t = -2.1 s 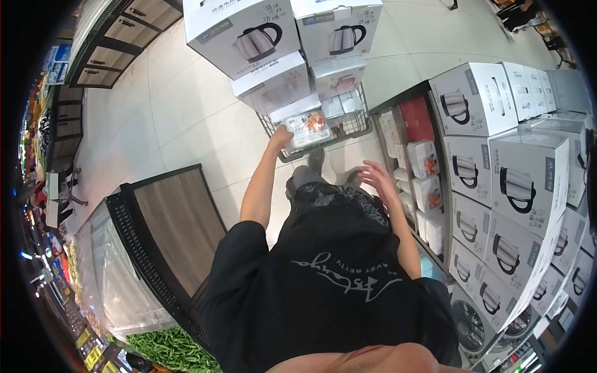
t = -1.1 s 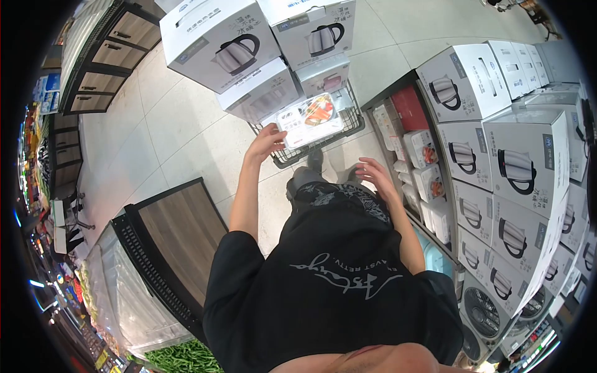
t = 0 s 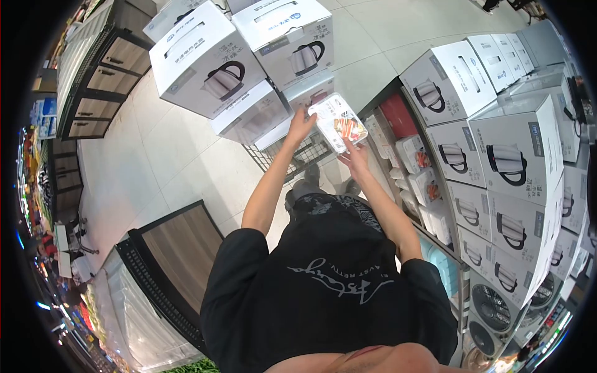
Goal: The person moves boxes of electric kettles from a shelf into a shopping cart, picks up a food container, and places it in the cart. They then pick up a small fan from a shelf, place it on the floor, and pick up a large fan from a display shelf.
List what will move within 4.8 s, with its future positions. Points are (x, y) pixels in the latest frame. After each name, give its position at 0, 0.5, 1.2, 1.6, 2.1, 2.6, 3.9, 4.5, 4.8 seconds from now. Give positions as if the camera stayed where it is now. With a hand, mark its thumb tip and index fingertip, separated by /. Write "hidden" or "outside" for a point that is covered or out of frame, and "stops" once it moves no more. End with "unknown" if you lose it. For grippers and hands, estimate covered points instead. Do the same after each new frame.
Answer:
clear food container pack with picture label: (438, 222) (438, 222) (438, 222) (438, 222) (436, 221) (437, 221) (293, 169) (296, 142) (299, 142)
left hand: (317, 114)/(309, 108) (315, 123)/(309, 121) (326, 151)/(321, 155) (365, 201)/(360, 203) (347, 225)/(341, 226) (347, 220)/(340, 220) (286, 185)/(293, 176) (288, 151)/(296, 147) (291, 152)/(300, 150)
right hand: (345, 139)/(356, 143) (354, 149)/(355, 151) (408, 218)/(402, 214) (442, 235)/(434, 230) (447, 232)/(433, 230) (445, 231)/(436, 227) (322, 179)/(324, 163) (334, 193)/(334, 189) (338, 194)/(338, 190)

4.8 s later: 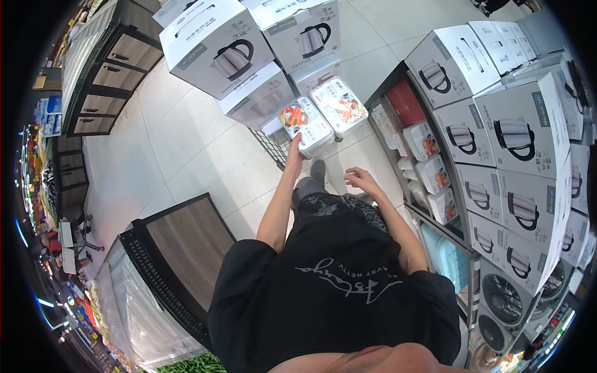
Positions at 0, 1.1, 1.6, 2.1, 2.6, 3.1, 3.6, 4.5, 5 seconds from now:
wire shopping cart loaded with kettle boxes: (292, 94) (292, 94) (292, 94) (292, 94) (292, 94) (292, 94) (292, 94) (292, 94) (284, 84)
left hand: (298, 134)/(307, 132) (293, 133)/(302, 135) (288, 138)/(293, 131) (295, 135)/(294, 129) (301, 137)/(301, 132) (296, 135)/(300, 131) (289, 132)/(301, 130) (238, 149)/(248, 156) (245, 126)/(258, 130)
right hand: (346, 175)/(346, 172) (348, 180)/(349, 177) (351, 184)/(352, 180) (350, 186)/(351, 183) (350, 187)/(351, 182) (347, 184)/(350, 181) (347, 183)/(348, 179) (362, 131)/(362, 130) (369, 110)/(358, 113)

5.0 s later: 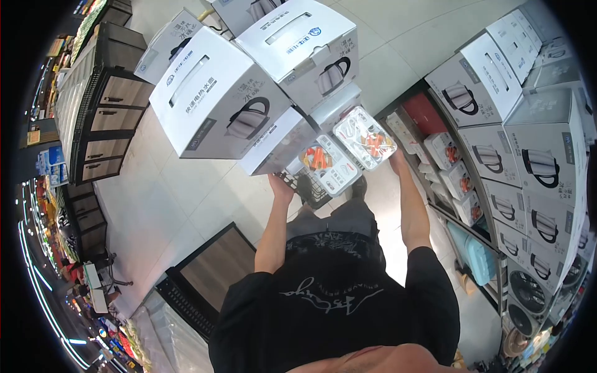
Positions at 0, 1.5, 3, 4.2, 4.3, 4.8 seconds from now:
clear food container pack with picture label: (365, 137) (356, 134) (361, 92) (372, 90) stops
clear food container pack with picture label: (328, 164) (312, 143) (322, 75) (336, 70) stops
wire shopping cart loaded with kettle boxes: (301, 120) (308, 92) (347, 45) (363, 52) (365, 52) (360, 53)
left hand: (267, 169)/(279, 167) (258, 123)/(269, 126) (294, 38)/(297, 46) (311, 35)/(313, 47) (312, 35)/(313, 46) (307, 37)/(308, 49)
right hand: (392, 135)/(381, 137) (382, 146)/(371, 145) (376, 119)/(369, 116) (381, 117)/(373, 118) stops

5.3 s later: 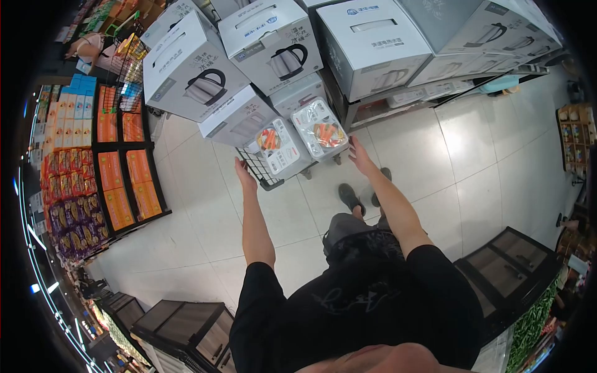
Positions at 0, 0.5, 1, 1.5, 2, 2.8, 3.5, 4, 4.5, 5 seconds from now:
gray box fan with white cord: (534, 48) (534, 48) (534, 48) (534, 48) (534, 48) (534, 48) (545, 47) (547, 44) (543, 45) (549, 47)
left hand: (235, 158)/(243, 159) (286, 202)/(285, 208) (371, 185)/(365, 189) (459, 145)/(451, 148) (496, 109)/(492, 111) (547, 79)/(542, 76) unknown
right hand: (355, 136)/(349, 138) (397, 194)/(400, 191) (449, 198)/(448, 196) (487, 192)/(484, 193) (539, 131)/(536, 129) unknown

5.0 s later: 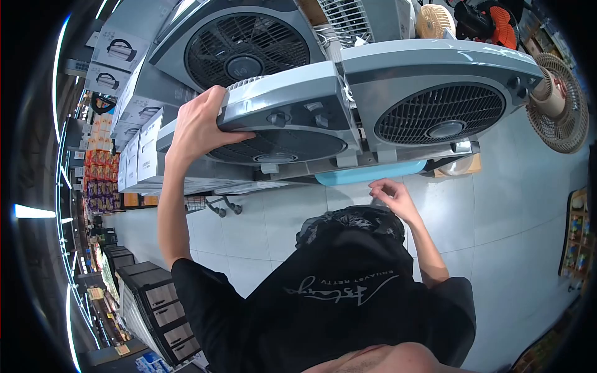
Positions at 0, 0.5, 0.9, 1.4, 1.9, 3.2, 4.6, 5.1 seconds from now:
gray box fan with white cord: (271, 130) (263, 164) (246, 193) (249, 222) (246, 251) (301, 219) (332, 202) (330, 199)
left hand: (250, 133)/(226, 103) (232, 193)/(204, 159) (218, 228)/(185, 201) (215, 254)/(187, 231) (212, 275)/(192, 261) (295, 232)/(291, 223) (329, 210)/(327, 202) (331, 207)/(328, 197)
right hand: (376, 192)/(372, 189) (368, 158)/(366, 159) (343, 127)/(347, 128) (335, 120)/(333, 119) (270, 188)/(270, 177) (342, 217)/(346, 210) (353, 189)/(352, 190) (348, 182)/(352, 182)

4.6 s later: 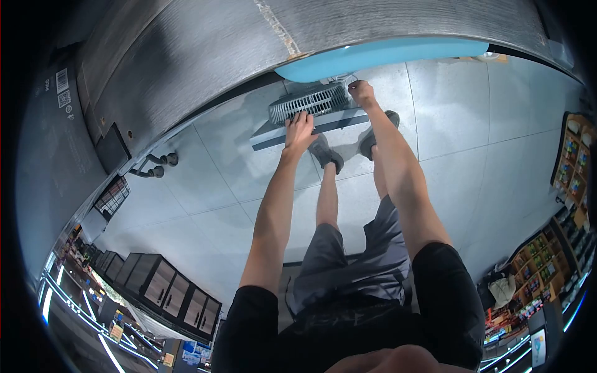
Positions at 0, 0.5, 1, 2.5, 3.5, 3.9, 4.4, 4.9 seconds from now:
left hand: (316, 136)/(309, 121) (320, 129)/(310, 111) (303, 154)/(285, 131) unknown
right hand: (349, 88)/(348, 89) (333, 77)/(339, 75) (331, 96)/(334, 81) (531, 175)/(528, 168) unknown

